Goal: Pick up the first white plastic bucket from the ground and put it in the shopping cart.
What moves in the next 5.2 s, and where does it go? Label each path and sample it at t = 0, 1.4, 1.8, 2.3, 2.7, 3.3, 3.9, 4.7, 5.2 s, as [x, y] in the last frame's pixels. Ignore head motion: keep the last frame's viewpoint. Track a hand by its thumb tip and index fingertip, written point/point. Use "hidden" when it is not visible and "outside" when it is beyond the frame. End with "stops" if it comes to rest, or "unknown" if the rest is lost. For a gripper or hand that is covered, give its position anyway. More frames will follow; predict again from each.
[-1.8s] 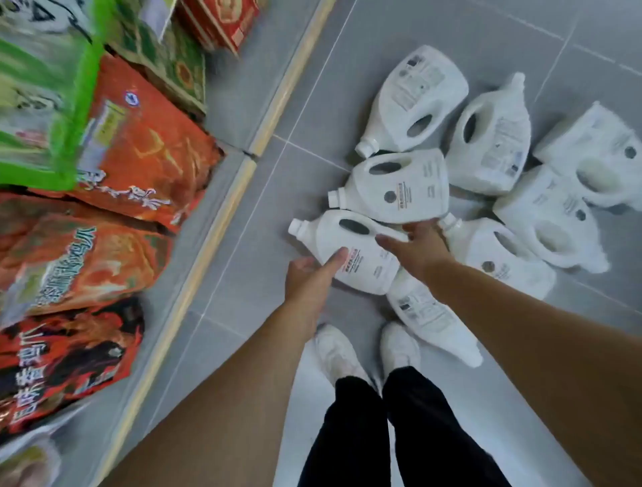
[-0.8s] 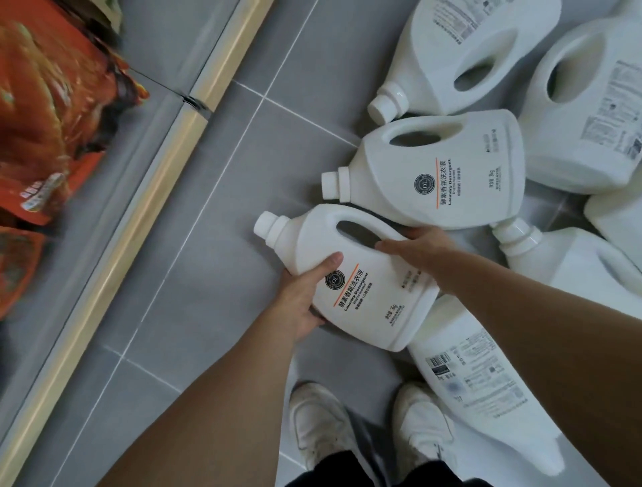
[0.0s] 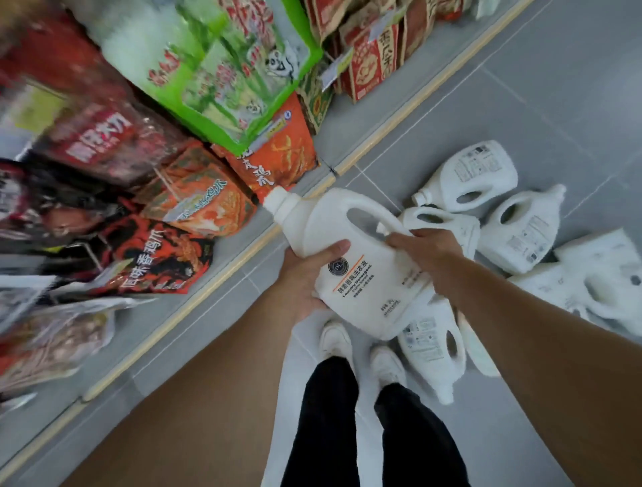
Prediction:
white plastic detergent bottle: [356, 263] hidden hidden outside outside outside outside outside outside

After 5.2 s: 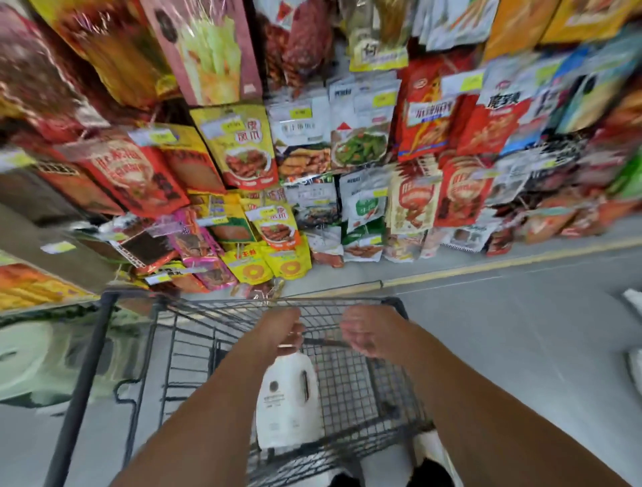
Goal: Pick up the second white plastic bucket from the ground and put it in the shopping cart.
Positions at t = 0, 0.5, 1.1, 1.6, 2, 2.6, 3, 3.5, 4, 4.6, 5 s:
left hand: [300, 313]/[302, 321] [454, 279]/[446, 283] outside outside outside outside outside outside outside outside outside
right hand: [349, 319]/[342, 324] [548, 273]/[537, 277] outside outside outside outside outside outside outside outside outside

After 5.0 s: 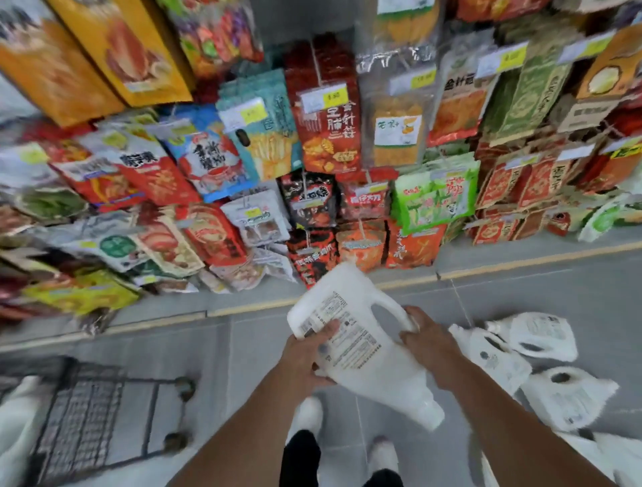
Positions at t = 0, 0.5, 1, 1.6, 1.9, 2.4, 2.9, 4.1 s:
white plastic detergent bottle: [359, 341] [197, 403] outside outside outside outside outside [46, 414]
left hand: [348, 326]/[335, 329] [154, 394]/[160, 407] outside outside outside outside outside [33, 404]/[38, 399]
right hand: [406, 333]/[398, 309] [245, 365]/[233, 344] [90, 459]/[76, 438] outside outside outside [31, 431]/[41, 427] [65, 428]/[84, 408]

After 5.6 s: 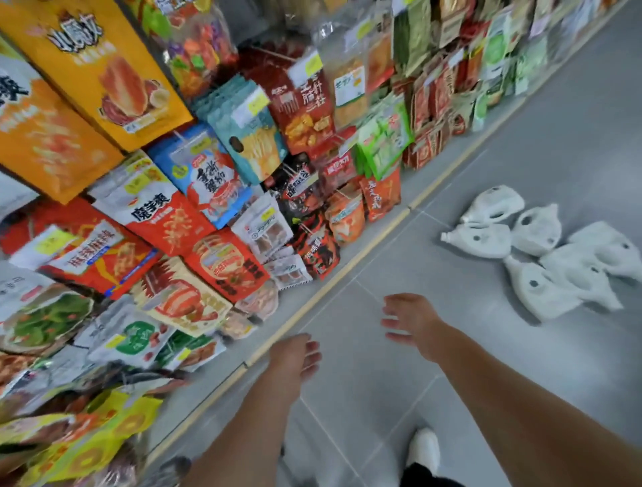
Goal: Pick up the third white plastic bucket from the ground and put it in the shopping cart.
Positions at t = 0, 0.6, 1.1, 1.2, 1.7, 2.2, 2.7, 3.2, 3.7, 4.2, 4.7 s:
white plastic detergent bottle: [481, 240] [481, 240] [481, 240] [481, 240] [481, 240] [477, 239] [476, 244] [472, 249] [465, 233] [450, 196] [425, 209]
left hand: [311, 339]/[313, 338] [418, 227]/[423, 227] [449, 196]/[456, 196] [452, 197]/[458, 197] [469, 206]/[471, 216] [470, 229]/[463, 240] [465, 230]/[457, 244] [463, 232]/[451, 240] [456, 213]/[442, 219] [437, 168]/[416, 183] [404, 182]/[379, 206]
right hand: [388, 303]/[383, 303] [489, 222]/[494, 225] [516, 180]/[521, 189] [515, 182]/[521, 190] [499, 202]/[506, 210] [479, 222]/[487, 224] [477, 229]/[486, 232] [476, 235]/[484, 239] [473, 220]/[475, 222] [459, 181]/[463, 182] [423, 190]/[431, 190]

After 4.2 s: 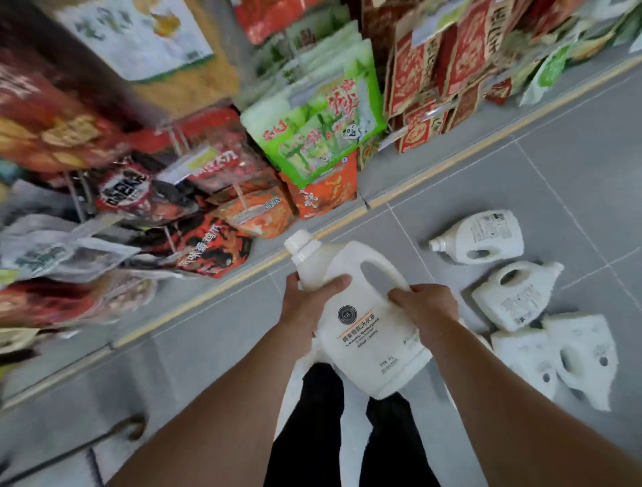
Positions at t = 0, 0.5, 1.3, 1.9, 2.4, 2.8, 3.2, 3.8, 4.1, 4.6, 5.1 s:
white plastic detergent bottle: [361, 319] [222, 448] outside outside outside outside outside outside outside outside outside
left hand: [350, 278]/[316, 271] [162, 421]/[132, 411] outside outside outside outside outside outside outside outside outside
right hand: [391, 294]/[396, 303] [253, 382]/[264, 395] outside outside outside outside outside outside outside outside outside

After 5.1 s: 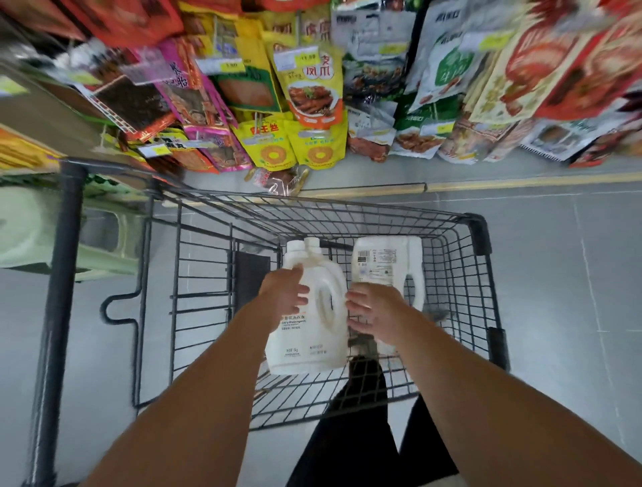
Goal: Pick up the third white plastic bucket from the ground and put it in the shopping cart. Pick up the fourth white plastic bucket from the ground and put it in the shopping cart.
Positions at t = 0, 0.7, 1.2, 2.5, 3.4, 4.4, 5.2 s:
left hand: [299, 267]/[305, 281] [435, 234]/[440, 255] outside outside outside outside outside
right hand: [361, 296]/[353, 291] [567, 255]/[545, 254] outside outside outside outside outside

